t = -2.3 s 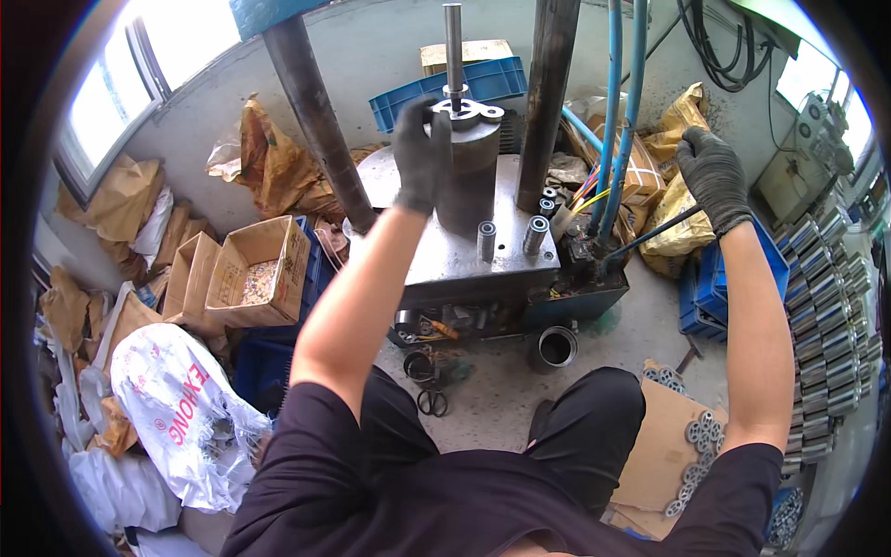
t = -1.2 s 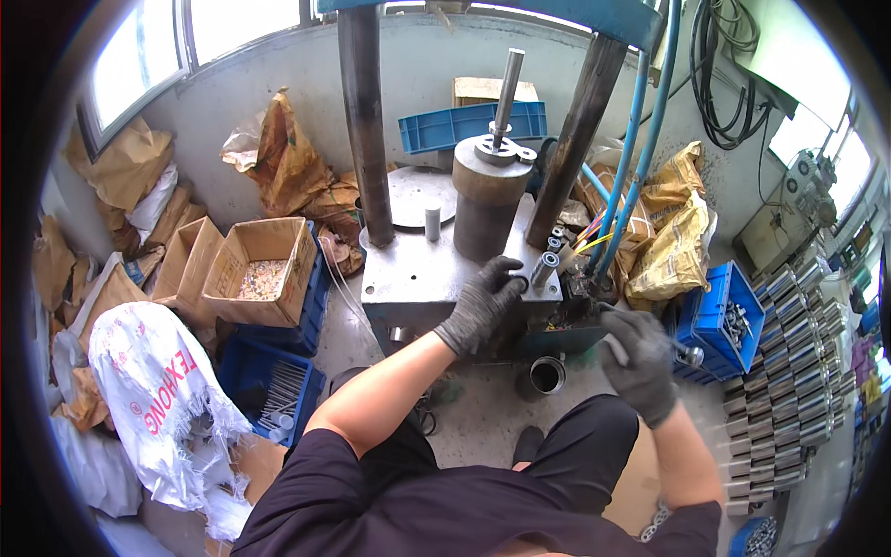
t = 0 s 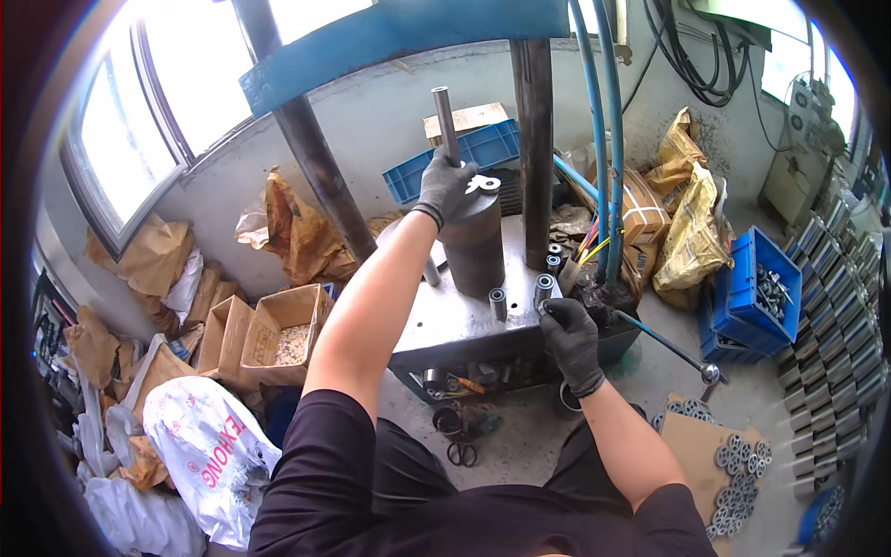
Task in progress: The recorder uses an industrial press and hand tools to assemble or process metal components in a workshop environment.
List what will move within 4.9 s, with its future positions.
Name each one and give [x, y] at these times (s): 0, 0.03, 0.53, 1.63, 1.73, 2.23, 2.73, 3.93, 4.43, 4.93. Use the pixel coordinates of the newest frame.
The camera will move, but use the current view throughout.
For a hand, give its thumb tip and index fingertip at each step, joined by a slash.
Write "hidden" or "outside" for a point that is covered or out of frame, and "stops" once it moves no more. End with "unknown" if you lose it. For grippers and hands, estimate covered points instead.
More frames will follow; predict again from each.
blue press lever with ball knob: [665, 341] [665, 341] [665, 341] [665, 341] [665, 341] [665, 341] [655, 330] [649, 299] [639, 338] [642, 359]
long steel tube sleeve: [445, 121] [447, 119] [475, 121] [377, 152] [375, 151] [419, 107] [412, 90] [487, 52] [497, 50] [504, 42]
steel shaft with fitted gear wheel: [454, 167] [457, 165] [483, 168] [468, 161] [466, 159] [484, 153] [468, 144] [487, 131] [501, 132] [506, 126]
flat metal spacer plate with hole: [484, 182] [484, 182] [504, 183] hidden hidden [498, 151] stops
left hand: [474, 164]/[462, 157] [473, 165]/[462, 157] [491, 172]/[482, 159] [463, 144]/[438, 137] [459, 142]/[434, 137] [474, 139]/[458, 133] [463, 129]/[456, 124] [498, 110]/[489, 101] [508, 105]/[502, 98] [511, 98]/[507, 90]
right hand: [543, 320]/[546, 311] [543, 314]/[546, 305] [518, 185]/[516, 173] [498, 180]/[510, 153] [498, 179]/[510, 153] [527, 226]/[525, 205] [682, 341]/[683, 337] [675, 245]/[674, 234] [661, 383]/[655, 356] [645, 437]/[650, 436]

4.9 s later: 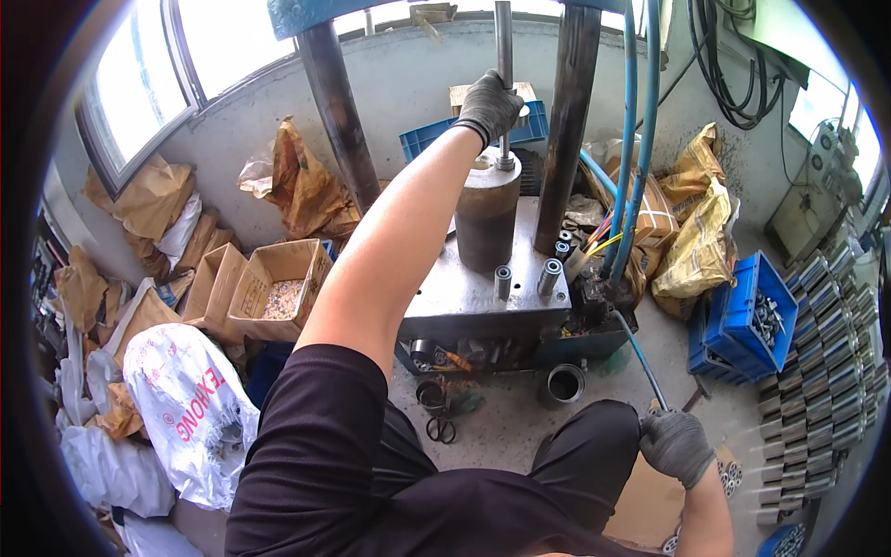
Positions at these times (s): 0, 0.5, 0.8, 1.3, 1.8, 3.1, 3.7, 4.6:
blue press lever with ball knob: [642, 359] [645, 336] [645, 333] [665, 284] [648, 346] [650, 345] [645, 334] [668, 262]
right hand: [645, 438]/[650, 436] [658, 400]/[656, 388] [669, 384]/[666, 371] [707, 224]/[709, 193] [655, 413]/[655, 405] [661, 404]/[658, 392] [665, 392]/[660, 382] [694, 175]/[698, 171]

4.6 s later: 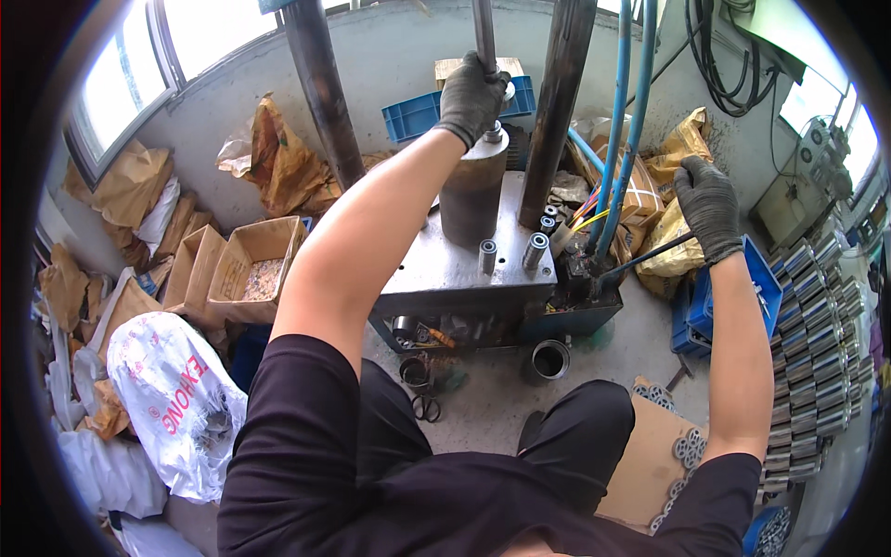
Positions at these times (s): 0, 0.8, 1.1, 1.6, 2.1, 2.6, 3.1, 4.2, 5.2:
blue press lever with ball knob: [654, 252] [633, 310] [653, 321] stops
long steel tube sleeve: [483, 31] [442, 245] stops
steel shaft with fitted gear wheel: [497, 97] [474, 286] [475, 294] [498, 357] [644, 437] outside outside hidden hidden
left hand: [499, 81]/[493, 74] [468, 265]/[488, 272] [468, 272]/[482, 278] [490, 329]/[499, 322] [483, 326]/[489, 319] [503, 351]/[507, 344] [477, 354]/[483, 347] [475, 328]/[481, 317] [365, 453]/[358, 452]
right hand: [682, 168]/[686, 165] [657, 313]/[663, 304] [563, 369]/[565, 352] [522, 343]/[495, 354] [676, 440]/[649, 418] outside outside [650, 515]/[654, 512] [568, 362]/[564, 352]

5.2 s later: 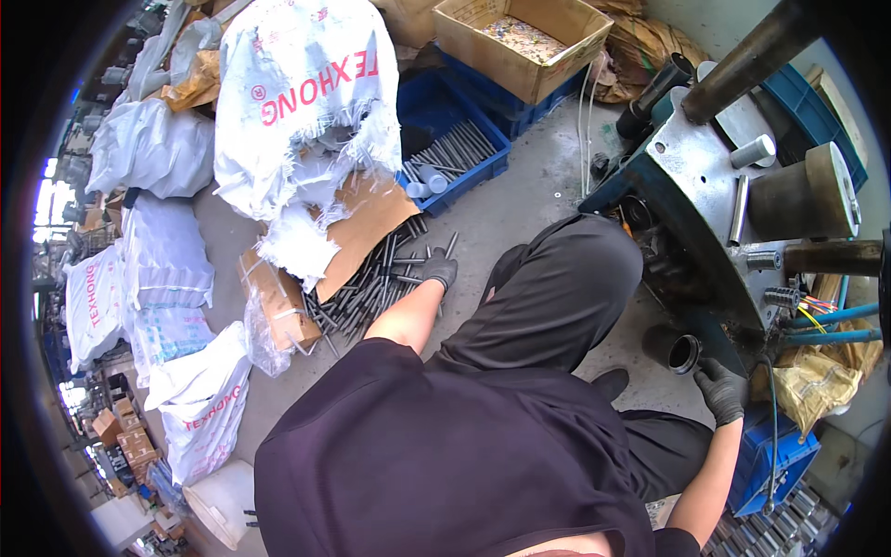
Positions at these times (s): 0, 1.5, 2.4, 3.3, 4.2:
steel shaft: [415, 260] [752, 221] [761, 302] [655, 457] [555, 535]
small steel bearing ring: hidden [800, 282] [794, 300] [655, 468] hidden
left hand: [453, 262]/[445, 255] [736, 246]/[744, 237] [737, 306]/[735, 296] [698, 319]/[711, 320] [641, 281]/[649, 280]
right hand: [697, 376]/[700, 363] [778, 293]/[788, 286] [796, 315]/[798, 297] [664, 471]/[660, 463] [552, 547]/[553, 541]

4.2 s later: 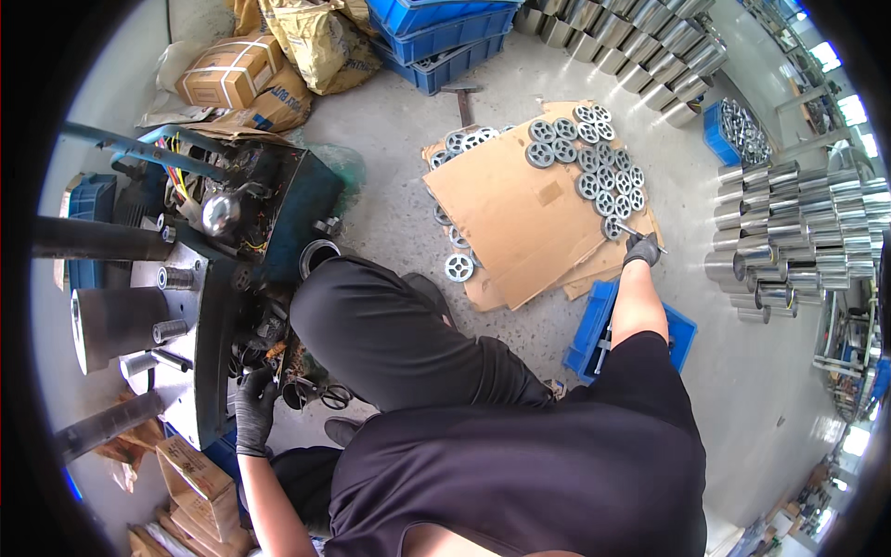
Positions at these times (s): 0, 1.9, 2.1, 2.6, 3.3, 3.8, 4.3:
steel shaft: [638, 235] [628, 234] [627, 232] [595, 236] [579, 240] [578, 238] [558, 241]
spoked metal gear wheel: [614, 228] [611, 231] [608, 229] [575, 234] [557, 233] [557, 235] [533, 237]
left hand: [272, 387]/[270, 373] [284, 381]/[281, 373] [281, 385]/[279, 379] [291, 378]/[289, 369] [285, 383]/[284, 376] stops
right hand: [654, 232]/[646, 234] [633, 220]/[629, 223] [635, 219]/[629, 221] [614, 225]/[610, 227] [556, 233]/[578, 226] [559, 225]/[578, 229] [542, 227]/[556, 233]

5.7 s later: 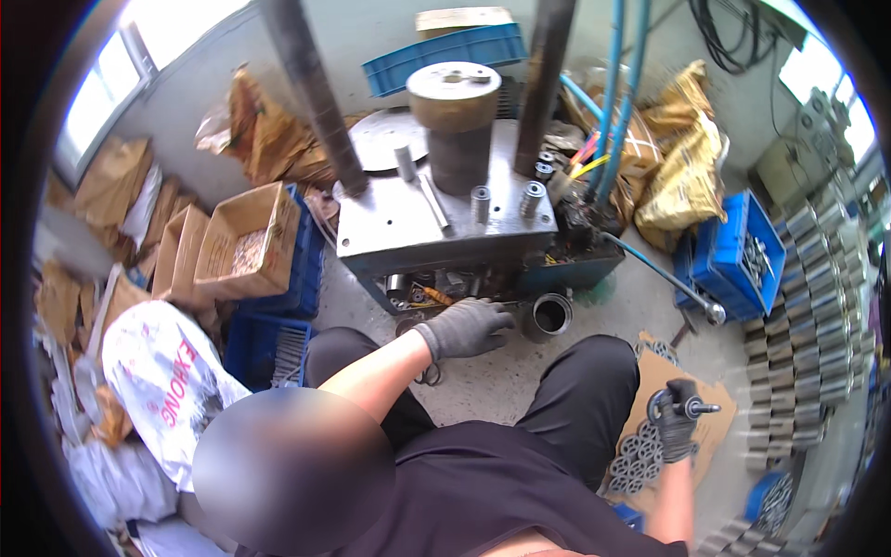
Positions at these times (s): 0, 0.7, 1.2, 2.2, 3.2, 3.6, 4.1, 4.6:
blue press lever with ball knob: [663, 273] [618, 252] [645, 259] [646, 257] [643, 264] [641, 287] [639, 281] [638, 279]
long steel tube sleeve: [433, 202] [433, 202] [434, 200] [395, 55] outside outside stops
steel shaft: [695, 408] [485, 274] [472, 257] [415, 110] [458, 42] stops
small steel bearing ring: [693, 408] [480, 264] [463, 242] hidden [456, 28] stops
spoked metal gear wheel: [664, 408] [513, 328] [505, 297] [430, 127] [463, 73] hidden hidden hidden
left hand: [502, 342]/[507, 324] [514, 307]/[514, 305] [498, 276]/[500, 278] [439, 119]/[440, 108] [475, 58]/[468, 53] [475, 52]/[467, 45] [469, 47]/[446, 4] [465, 46]/[446, 1]
right hand: [663, 397]/[668, 389] [619, 296]/[622, 270] [687, 307]/[686, 282] [673, 299]/[672, 282] [663, 330]/[660, 314] [648, 363]/[648, 352] [655, 349]/[655, 333] [656, 348]/[658, 331]

